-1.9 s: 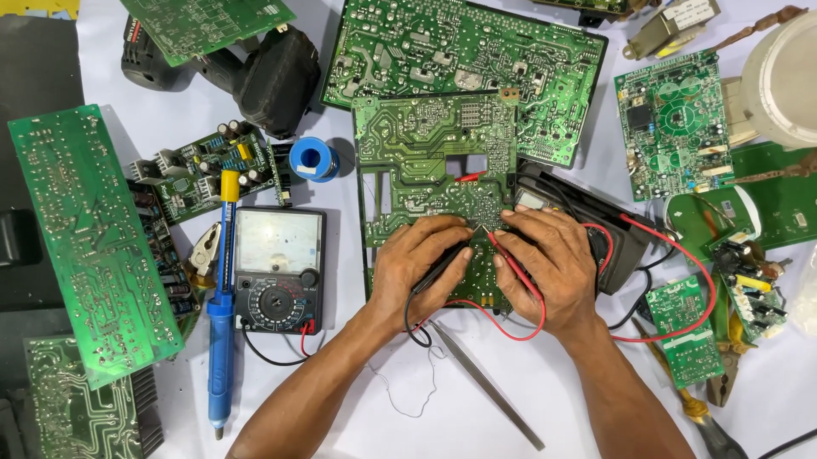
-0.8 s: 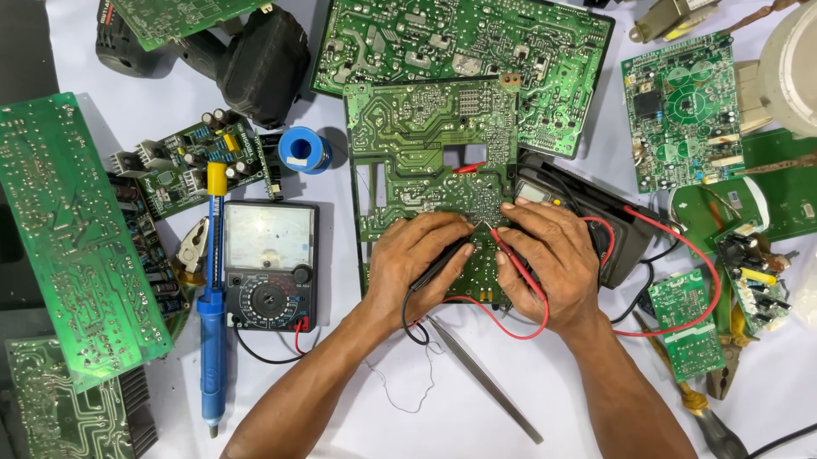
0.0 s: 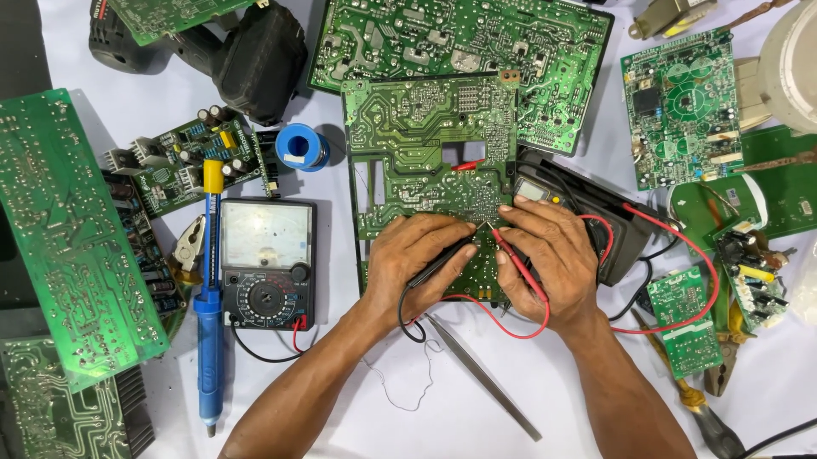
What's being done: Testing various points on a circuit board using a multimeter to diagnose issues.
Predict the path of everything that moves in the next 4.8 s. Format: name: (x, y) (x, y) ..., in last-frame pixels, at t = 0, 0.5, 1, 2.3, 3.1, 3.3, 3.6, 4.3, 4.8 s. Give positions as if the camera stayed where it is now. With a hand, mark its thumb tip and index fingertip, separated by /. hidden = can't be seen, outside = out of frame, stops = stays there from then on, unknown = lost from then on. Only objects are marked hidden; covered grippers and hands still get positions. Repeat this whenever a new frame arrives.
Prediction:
right hand: (497, 249)/(496, 233) (501, 244)/(502, 231) (503, 243)/(502, 230) (506, 239)/(507, 226) stops

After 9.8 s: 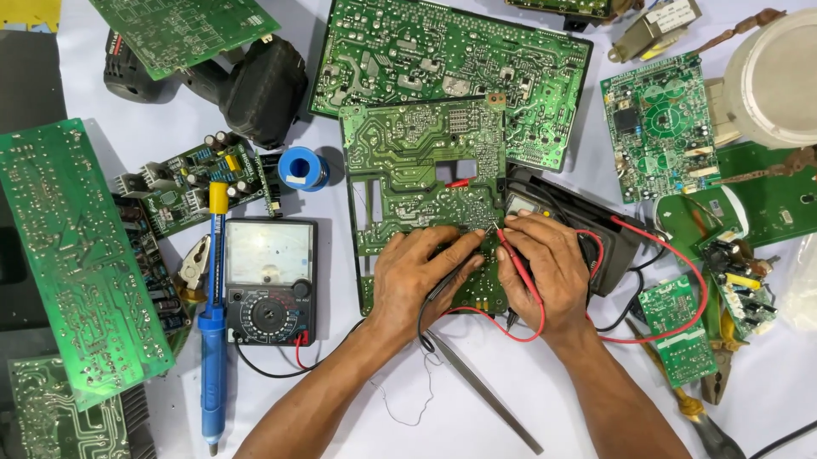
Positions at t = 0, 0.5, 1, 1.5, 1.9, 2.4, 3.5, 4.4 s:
black multimeter probe: (453, 273) (451, 274) (451, 272) (453, 269) (448, 272) (448, 272) (438, 264) (446, 266)

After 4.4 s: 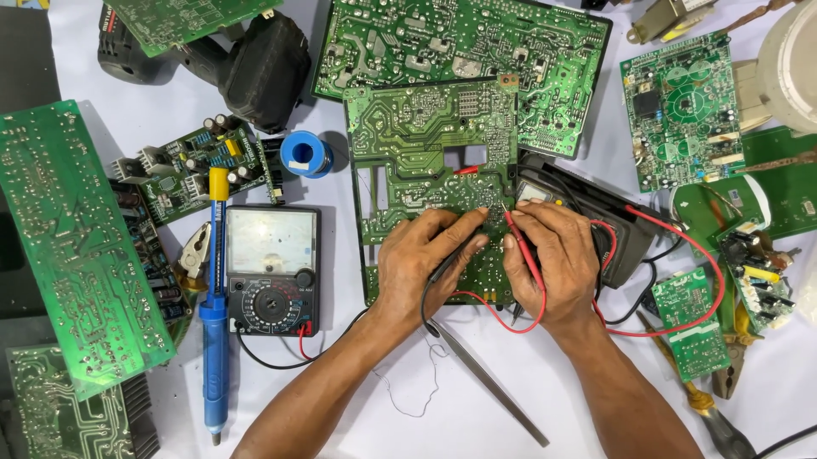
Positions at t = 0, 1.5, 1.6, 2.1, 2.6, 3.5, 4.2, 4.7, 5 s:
left hand: (481, 238)/(486, 215) (476, 241)/(479, 222) (476, 242)/(480, 223) (474, 241)/(479, 222) (475, 242)/(481, 225) (473, 243)/(477, 228) stops
right hand: (508, 232)/(512, 216) (503, 239)/(502, 221) (502, 240)/(502, 222) (500, 241)/(501, 223) (500, 243)/(500, 226) (501, 248)/(500, 231) stops

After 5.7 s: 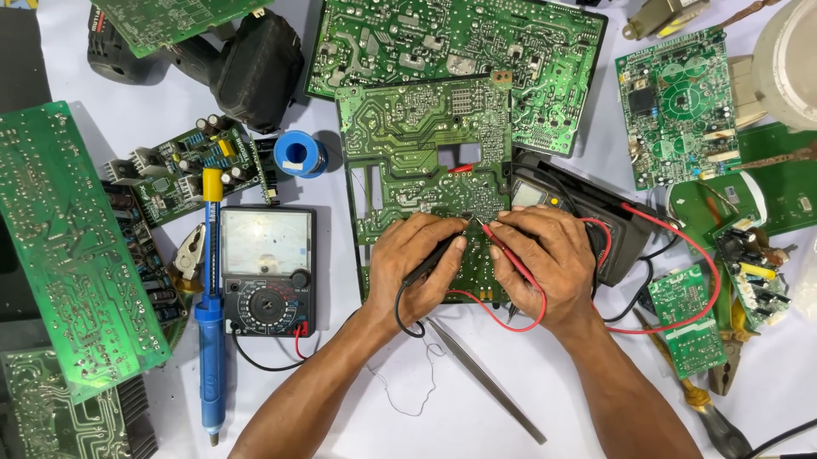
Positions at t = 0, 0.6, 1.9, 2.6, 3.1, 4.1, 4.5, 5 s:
right hand: (492, 244)/(490, 228) (490, 248)/(489, 231) (474, 244)/(476, 238) (473, 247)/(476, 238) (473, 247)/(476, 238) (470, 240)/(471, 229) stops

